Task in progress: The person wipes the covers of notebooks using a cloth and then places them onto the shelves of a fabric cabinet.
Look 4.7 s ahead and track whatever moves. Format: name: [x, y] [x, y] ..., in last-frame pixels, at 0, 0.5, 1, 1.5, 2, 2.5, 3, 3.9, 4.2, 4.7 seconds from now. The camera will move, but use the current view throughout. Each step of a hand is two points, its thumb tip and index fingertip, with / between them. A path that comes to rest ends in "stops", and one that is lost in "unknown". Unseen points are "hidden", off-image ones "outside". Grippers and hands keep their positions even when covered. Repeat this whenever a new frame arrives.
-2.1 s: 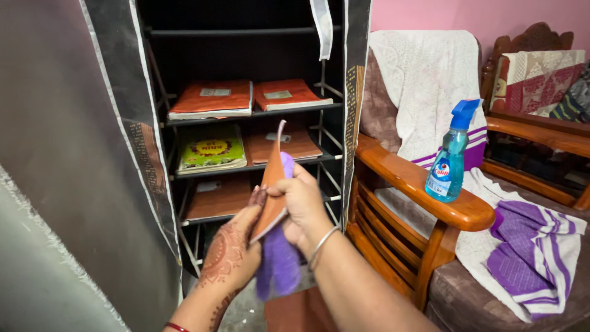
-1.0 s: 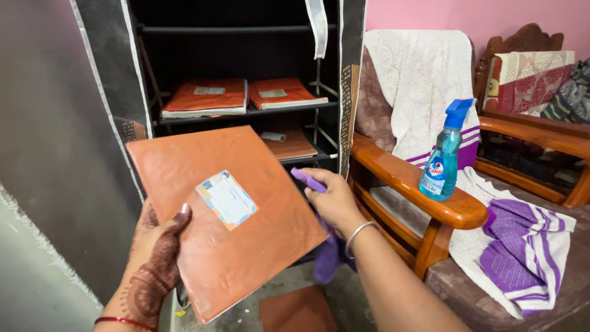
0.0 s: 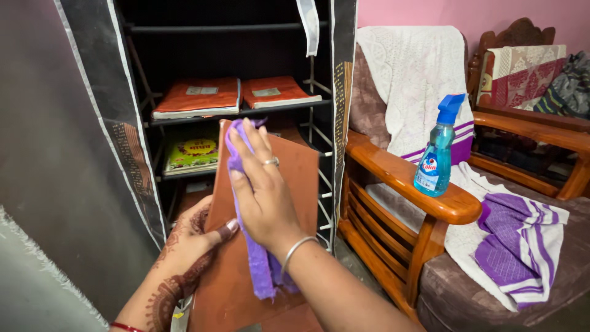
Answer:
orange-brown covered notebook: [258, 221] [239, 212] [255, 207] [245, 208] [255, 201] [228, 180] [243, 181] [257, 219] [256, 207] [243, 216]
purple cleaning cloth: [258, 221] [275, 245] [235, 223] [252, 227] [233, 222] [247, 240] [228, 239] [305, 229] [303, 229] [263, 214]
left hand: [238, 224]/[240, 200] [213, 201]/[217, 187] [218, 190]/[223, 194] [202, 189]/[216, 190] [209, 183]/[231, 184] [184, 177]/[193, 179] [197, 186]/[204, 176] [229, 200]/[240, 193] [218, 189]/[227, 183] [224, 203]/[213, 171]
right hand: [240, 171]/[238, 134] [280, 178]/[284, 158] [221, 182]/[216, 156] [243, 168]/[246, 133] [227, 172]/[224, 129] [244, 190]/[244, 151] [216, 210]/[209, 162] [323, 155]/[326, 143] [322, 158]/[319, 153] [250, 169]/[248, 135]

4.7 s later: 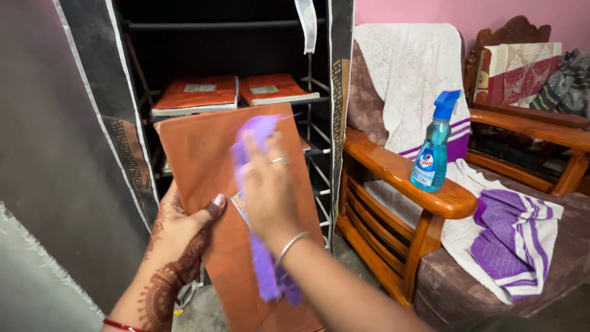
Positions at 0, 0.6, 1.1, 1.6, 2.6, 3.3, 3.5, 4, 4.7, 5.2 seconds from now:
orange-brown covered notebook: [242, 212] [241, 208] [241, 212] [228, 202] [228, 209] [228, 194] [226, 187] [221, 183] [259, 200] [225, 183]
purple cleaning cloth: [262, 210] [291, 213] [272, 205] [244, 210] [281, 192] [313, 206] [288, 222] [273, 232] [244, 183] [226, 213]
left hand: [223, 199]/[212, 168] [215, 198]/[203, 172] [207, 189]/[206, 174] [191, 191]/[184, 176] [194, 188]/[192, 177] [227, 220]/[217, 194] [229, 207]/[216, 182] [204, 194]/[210, 183] [229, 193]/[248, 189] [196, 175]/[215, 186]
right hand: [249, 165]/[248, 132] [288, 154]/[293, 140] [270, 163]/[271, 136] [226, 213]/[208, 187] [277, 168]/[282, 146] [308, 169]/[319, 150] [281, 178]/[288, 159] [275, 183]/[277, 165] [246, 154]/[245, 115] [219, 197]/[211, 156]

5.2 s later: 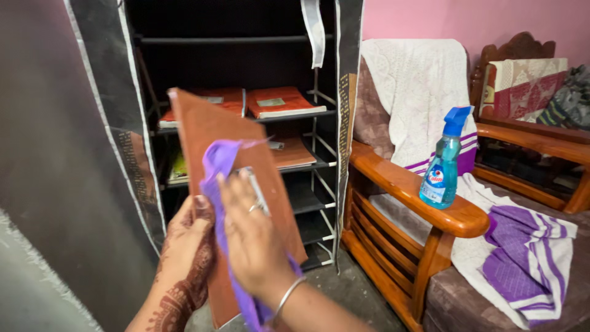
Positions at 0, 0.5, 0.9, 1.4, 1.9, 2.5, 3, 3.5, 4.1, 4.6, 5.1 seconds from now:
orange-brown covered notebook: [235, 201] [255, 215] [237, 230] [257, 237] [240, 215] [246, 221] [255, 230] [230, 200] [255, 217] [255, 241] [273, 235]
purple cleaning cloth: [236, 232] [307, 237] [306, 222] [270, 205] [268, 238] [292, 252] [272, 228] [285, 275] [339, 230] [333, 215] [281, 230]
left hand: [207, 193]/[225, 204] [226, 209]/[237, 199] [201, 208]/[198, 197] [229, 221]/[229, 206] [216, 202]/[214, 192] [212, 200]/[220, 196] [221, 205]/[229, 197] [189, 191]/[190, 185] [161, 210]/[197, 200] [219, 244]/[218, 226] [225, 246]/[224, 225]
right hand: [230, 217]/[222, 175] [302, 178]/[307, 162] [293, 184]/[305, 151] [241, 180]/[232, 143] [268, 197]/[275, 169] [297, 190]/[297, 173] [277, 177]/[287, 152] [290, 220]/[275, 229] [331, 184]/[348, 161] [321, 190]/[334, 159] [234, 212]/[221, 166]

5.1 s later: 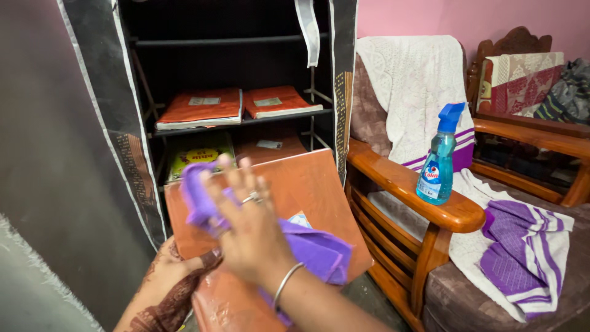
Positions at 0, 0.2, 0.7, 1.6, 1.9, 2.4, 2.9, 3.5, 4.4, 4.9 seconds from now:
orange-brown covered notebook: [265, 240] [248, 241] [260, 238] [249, 238] [242, 239] [247, 228] [241, 244] [225, 255] [252, 260] [250, 249]
purple cleaning cloth: [272, 235] [319, 218] [272, 243] [280, 240] [317, 231] [251, 262] [286, 261] [266, 222] [305, 171] [298, 206]
left hand: [217, 253]/[215, 232] [209, 249]/[208, 230] [218, 243]/[217, 224] [201, 238]/[203, 228] [198, 240]/[200, 231] [224, 270]/[240, 233] [250, 271]/[240, 232] [201, 263]/[133, 241] [189, 265]/[182, 246] [204, 254]/[197, 238]
right hand: [224, 218]/[210, 172] [287, 177]/[296, 143] [219, 222]/[225, 177] [239, 211]/[244, 171] [306, 188]/[323, 164] [252, 187]/[255, 195] [263, 225]/[256, 192] [270, 233]/[237, 212] [327, 187]/[306, 157] [290, 191]/[301, 160]

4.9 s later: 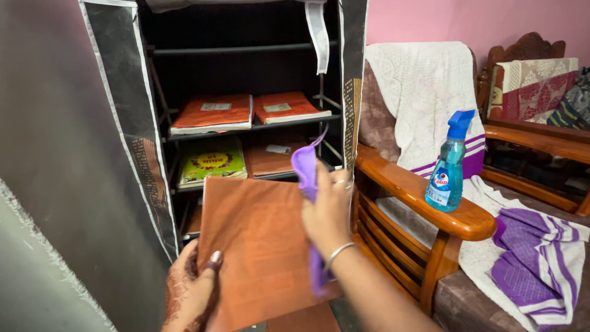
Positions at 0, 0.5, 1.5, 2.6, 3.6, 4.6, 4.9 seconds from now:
orange-brown covered notebook: [263, 249] [268, 223] [260, 231] [274, 223] [284, 225] [268, 225] [265, 220]
purple cleaning cloth: [312, 207] [272, 239] [346, 213] [275, 236] [271, 229] [313, 230] [325, 225]
left hand: [218, 254]/[211, 237] [204, 245]/[198, 219] [198, 239]/[201, 224] [206, 235]/[210, 225] [221, 234]/[226, 225] [202, 236]/[207, 232] [201, 236]/[203, 226]
right hand: [303, 191]/[315, 161] [239, 248]/[214, 220] [326, 195]/[326, 164] [248, 235]/[240, 197] [250, 230]/[241, 196] [288, 222]/[278, 190] [302, 212]/[302, 181]

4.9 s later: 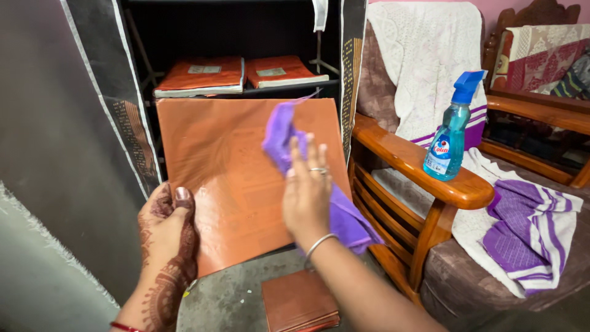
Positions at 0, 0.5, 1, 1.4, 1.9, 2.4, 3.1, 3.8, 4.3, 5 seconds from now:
orange-brown covered notebook: [254, 177] [269, 193] [269, 188] [263, 183] [275, 183] [257, 181] [254, 190] [254, 184] [274, 191] [272, 191]
purple cleaning cloth: [315, 184] [302, 183] [256, 197] [305, 182] [249, 189] [319, 182] [322, 188] [320, 183] [247, 202] [254, 204]
left hand: [186, 190]/[188, 181] [200, 198]/[205, 189] [197, 197]/[205, 188] [193, 192]/[198, 182] [203, 189]/[209, 181] [190, 187]/[194, 177] [185, 195]/[193, 192] [184, 193]/[189, 188] [208, 202]/[211, 185] [201, 194]/[209, 189]
right hand: [293, 171]/[294, 138] [272, 173]/[266, 129] [234, 207]/[214, 171] [280, 170]/[288, 132] [215, 194]/[214, 147] [307, 172]/[311, 135] [297, 172]/[305, 141] [297, 164]/[303, 132] [218, 207]/[209, 166] [228, 205]/[219, 164]

